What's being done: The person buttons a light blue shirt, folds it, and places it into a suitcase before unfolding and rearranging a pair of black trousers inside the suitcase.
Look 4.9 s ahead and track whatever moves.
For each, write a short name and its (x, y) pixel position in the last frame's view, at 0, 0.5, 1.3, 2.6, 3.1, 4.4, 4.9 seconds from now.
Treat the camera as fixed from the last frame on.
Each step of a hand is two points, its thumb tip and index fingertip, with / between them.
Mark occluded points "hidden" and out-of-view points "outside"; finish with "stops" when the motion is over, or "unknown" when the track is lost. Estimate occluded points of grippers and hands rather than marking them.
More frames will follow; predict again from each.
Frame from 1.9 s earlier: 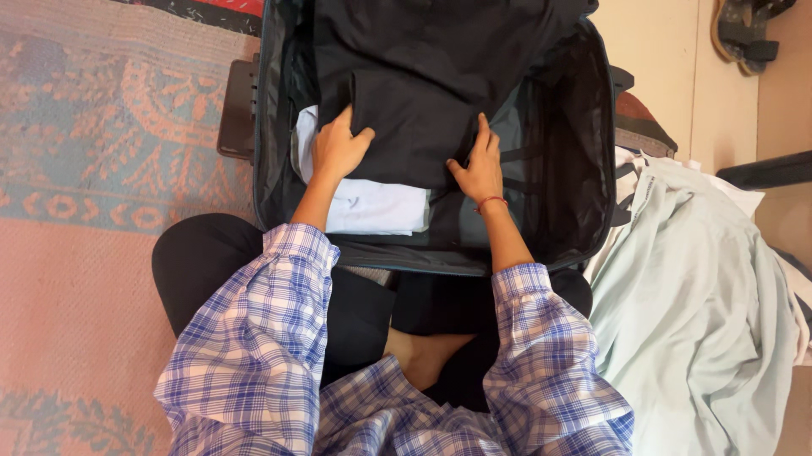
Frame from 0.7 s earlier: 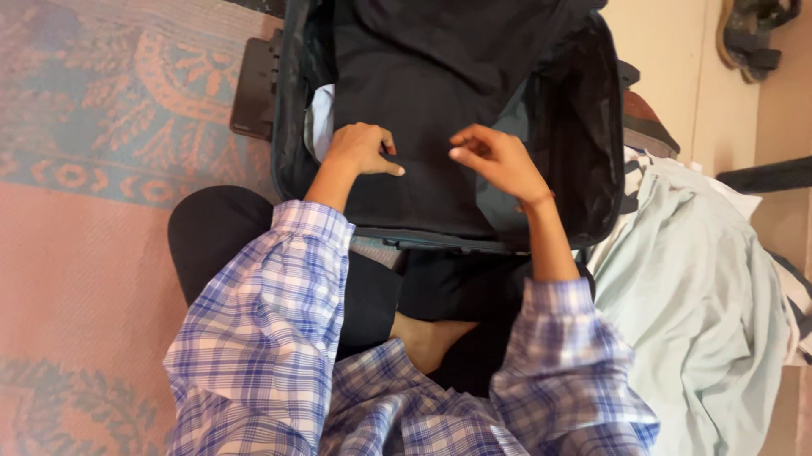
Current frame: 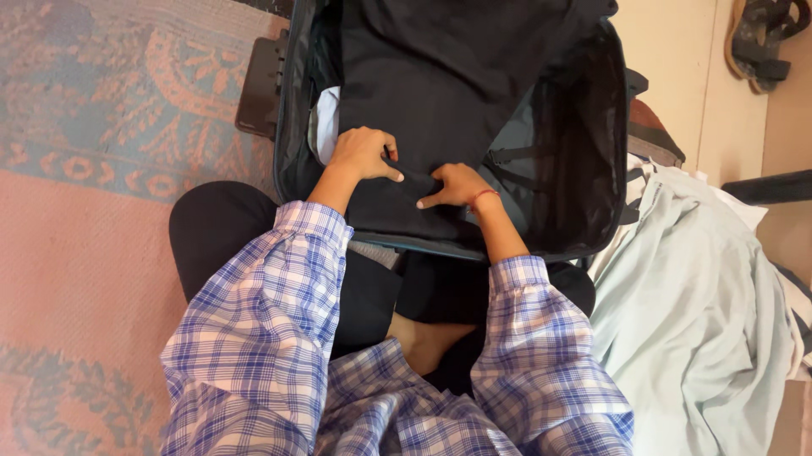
black trousers: (431, 95) (430, 95) (426, 132) (417, 144) (416, 164) (415, 144) (422, 167)
left hand: (397, 181)/(390, 160) (400, 178)/(389, 157) (362, 247)/(374, 224) (377, 273)/(340, 217) (348, 256)/(337, 215) (355, 84)/(342, 61) (421, 147)/(433, 128)
right hand: (423, 208)/(443, 194) (427, 212)/(438, 198) (486, 293)/(476, 263) (430, 232)/(445, 227) (421, 355)/(421, 334) (429, 144)/(439, 131) (453, 113)/(455, 101)

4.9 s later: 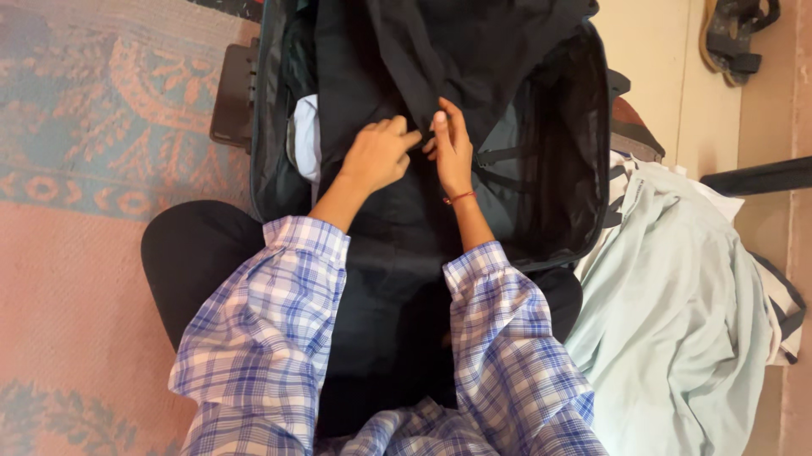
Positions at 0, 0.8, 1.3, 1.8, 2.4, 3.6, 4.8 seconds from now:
black trousers: (406, 171) (420, 157) (417, 161) (423, 182) (440, 192) (409, 154) (394, 192)
left hand: (404, 151)/(415, 131) (369, 104)/(341, 82) (362, 108)/(350, 91) (372, 111)/(391, 138) (398, 171)/(414, 107) (219, 26)/outside (310, 140)/(307, 139)
right hand: (436, 116)/(437, 103) (545, 125)/(522, 107) (515, 142)/(520, 139) (484, 121)/(493, 94) (476, 135)/(468, 122) (655, 123)/(672, 98) (536, 107)/(537, 132)

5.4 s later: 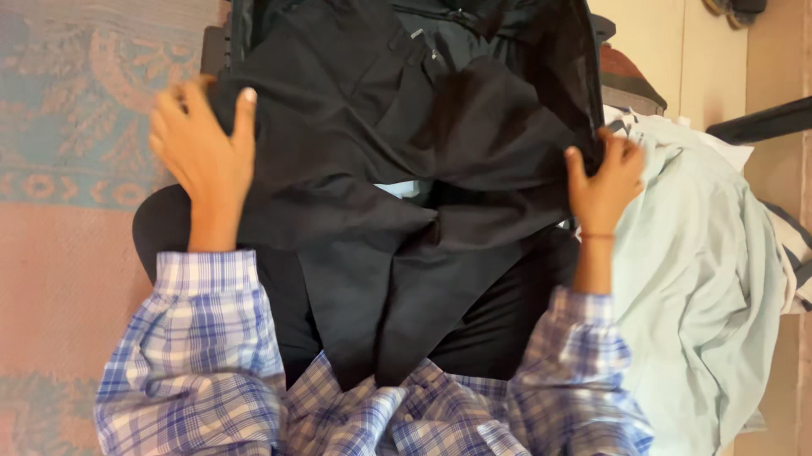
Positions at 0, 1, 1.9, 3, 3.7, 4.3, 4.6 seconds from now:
black trousers: (393, 165) (406, 180) (415, 193) (415, 189) (394, 166) (402, 185) (400, 195)
left hand: (251, 99)/(202, 83) (347, 294)/(333, 283) (425, 147)/(409, 107) (305, 34)/(298, 28) (165, 59)/(150, 47) (378, 113)/(336, 57) (352, 77)/(290, 45)
right hand: (570, 153)/(604, 133) (568, 269)/(569, 265) (480, 331)/(516, 295) (512, 127)/(523, 107) (581, 90)/(571, 88) (528, 87)/(543, 111) (535, 109)/(550, 100)

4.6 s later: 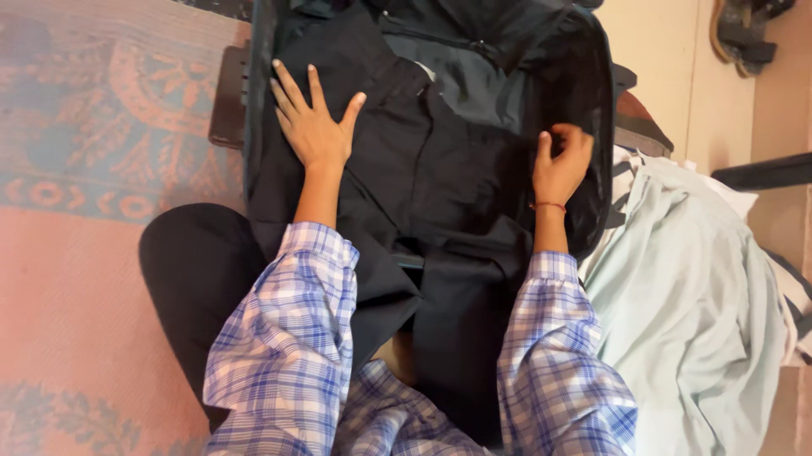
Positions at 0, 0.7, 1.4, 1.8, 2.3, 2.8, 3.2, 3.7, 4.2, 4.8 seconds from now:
black trousers: (406, 215) (417, 192) (417, 191) (417, 199) (415, 192) (411, 211) (413, 210) (407, 215) stops
left hand: (366, 98)/(307, 63) (326, 79)/(317, 78) (404, 127)/(409, 80) (401, 155)/(387, 100) (394, 121)/(379, 82) (409, 135)/(404, 123) (406, 117)/(400, 113) (403, 117)/(395, 115) (406, 119)/(394, 119) (392, 107)/(380, 103)
right hand: (545, 138)/(560, 130) (524, 144)/(543, 119) (446, 104)/(469, 63) (409, 134)/(420, 103) (420, 135)/(427, 101) (410, 144)/(423, 115) (412, 125)/(425, 118) (432, 112)/(423, 131) (427, 113)/(414, 133) (451, 112)/(455, 110)

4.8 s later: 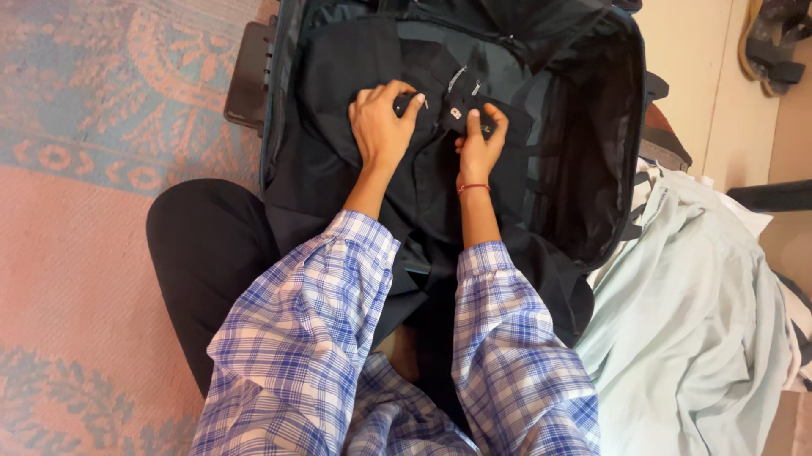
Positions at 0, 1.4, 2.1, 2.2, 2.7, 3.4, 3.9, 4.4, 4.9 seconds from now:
left hand: (420, 97)/(409, 92) (423, 130)/(421, 123) (420, 127)/(423, 123) (418, 126)/(421, 124) (424, 119)/(425, 115) (414, 119)/(429, 83) (416, 123)/(433, 90) (418, 126)/(440, 93) (447, 102)/(427, 111)
right hand: (476, 109)/(480, 108) (426, 134)/(448, 115) (442, 133)/(437, 120) (434, 133)/(438, 122) (428, 135)/(446, 117) (434, 132)/(437, 110) (434, 126)/(437, 118) (438, 123)/(440, 117) (444, 122)/(444, 118)

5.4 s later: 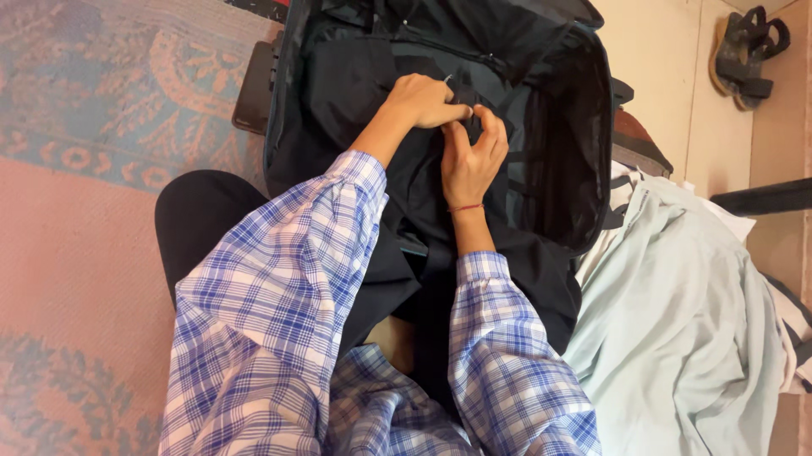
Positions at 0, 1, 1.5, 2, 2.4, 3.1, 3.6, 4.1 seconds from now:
black trousers: (419, 203) (419, 208) (412, 213) (408, 218) (411, 219) stops
left hand: (467, 114)/(443, 113) (450, 65)/(427, 61) (437, 77)/(411, 66) (377, 66)/(361, 71) (334, 60)/(325, 49) (383, 117)/(338, 69) (398, 109)/(382, 75) (418, 108)/(411, 89)
right hand: (446, 126)/(452, 123) (428, 140)/(432, 136) (420, 175)/(421, 169) (436, 171)/(432, 180) (438, 179)/(445, 173) (489, 138)/(514, 122) (484, 141)/(507, 133) (496, 142)/(521, 131)

